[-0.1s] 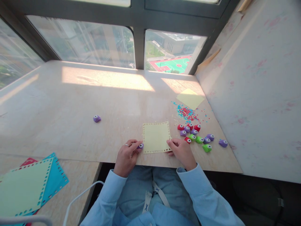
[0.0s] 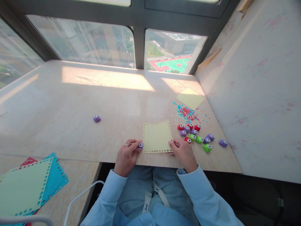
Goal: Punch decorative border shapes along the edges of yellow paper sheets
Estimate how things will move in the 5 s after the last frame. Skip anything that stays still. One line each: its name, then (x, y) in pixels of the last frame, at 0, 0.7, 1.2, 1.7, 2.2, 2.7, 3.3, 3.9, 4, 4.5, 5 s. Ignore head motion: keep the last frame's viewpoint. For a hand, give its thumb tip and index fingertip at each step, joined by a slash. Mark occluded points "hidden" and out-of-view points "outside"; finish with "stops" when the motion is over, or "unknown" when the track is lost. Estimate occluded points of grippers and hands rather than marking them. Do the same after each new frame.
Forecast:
left hand: (139, 147)/(142, 141) (134, 147)/(144, 141) (139, 145)/(143, 140) (144, 147)/(144, 142) (142, 148)/(141, 144) (139, 141)/(138, 140) (144, 143)/(139, 150) (146, 143)/(138, 150) (147, 143)/(138, 150) stops
right hand: (167, 142)/(169, 147) (172, 145)/(172, 147) (170, 146)/(170, 147) (170, 145)/(169, 147) (169, 145)/(169, 150) (176, 149)/(177, 144) (165, 155)/(161, 152) (171, 153)/(167, 152) stops

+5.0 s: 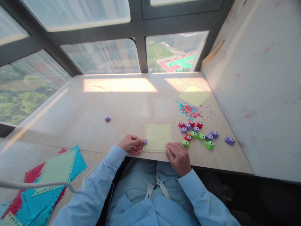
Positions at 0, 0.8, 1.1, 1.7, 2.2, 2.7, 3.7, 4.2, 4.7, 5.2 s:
purple craft punch: (144, 142) (143, 141) (137, 138) (168, 152) (180, 151) (179, 149) (176, 148) (176, 148) (174, 147) (172, 146)
left hand: (148, 140)/(141, 145) (145, 144)/(144, 137) (139, 141)/(138, 138) (170, 155)/(168, 152) (169, 155)/(172, 152) (170, 152)/(167, 143) (169, 150)/(167, 147) stops
right hand: (168, 148)/(165, 148) (168, 148)/(164, 148) (168, 148)/(165, 148) (170, 158)/(171, 151) (178, 153)/(181, 147) (180, 151)/(177, 145) (179, 150)/(174, 144) (180, 149)/(174, 144) (175, 149)/(173, 142) (173, 148)/(170, 144)

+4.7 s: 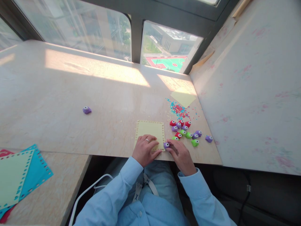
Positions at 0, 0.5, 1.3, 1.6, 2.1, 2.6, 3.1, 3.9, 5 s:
left hand: (161, 150)/(159, 145) (161, 150)/(159, 144) (162, 150)/(159, 145) (162, 150)/(159, 145) (156, 147)/(160, 147) (158, 146)/(159, 148) (158, 146)/(158, 148) (157, 145)/(157, 149) (90, 118)/(81, 110)
right hand: (168, 147)/(166, 141) (166, 147)/(163, 142) (166, 146)/(165, 143) (169, 143)/(169, 142) (163, 142)/(167, 145) (162, 143)/(168, 146) (162, 144)/(168, 147) (170, 144)/(168, 142) (173, 152)/(174, 146)

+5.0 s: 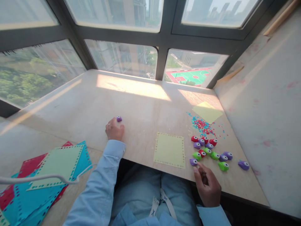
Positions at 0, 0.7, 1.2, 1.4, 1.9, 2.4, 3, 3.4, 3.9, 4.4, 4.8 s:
purple craft punch: (119, 119) (132, 130) (156, 153) (156, 153) (155, 153) (154, 152) (154, 152) (155, 153) (155, 153) (156, 152) (157, 151)
left hand: (121, 125)/(116, 118) (132, 132)/(132, 128) (154, 155)/(158, 151) (154, 154)/(158, 151) (155, 155)/(158, 150) (152, 153)/(156, 149) (151, 153)/(157, 149) (151, 153)/(157, 149) (150, 153)/(157, 149) (153, 153)/(157, 148) (156, 154)/(156, 147)
right hand: (195, 170)/(197, 164) (198, 169)/(201, 164) (190, 177)/(191, 167) (190, 174)/(189, 165) (185, 156)/(183, 157) (185, 155)/(183, 159) (187, 158)/(185, 160) (188, 158)/(186, 162) (189, 159)/(186, 163) (185, 158)/(182, 162) (191, 164)/(191, 161)

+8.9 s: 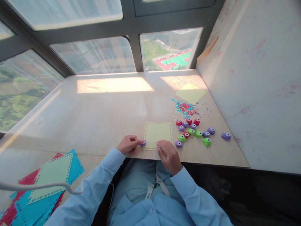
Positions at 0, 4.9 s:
purple craft punch: (143, 143) (137, 140)
left hand: (145, 141)/(136, 145) (139, 141)/(138, 137)

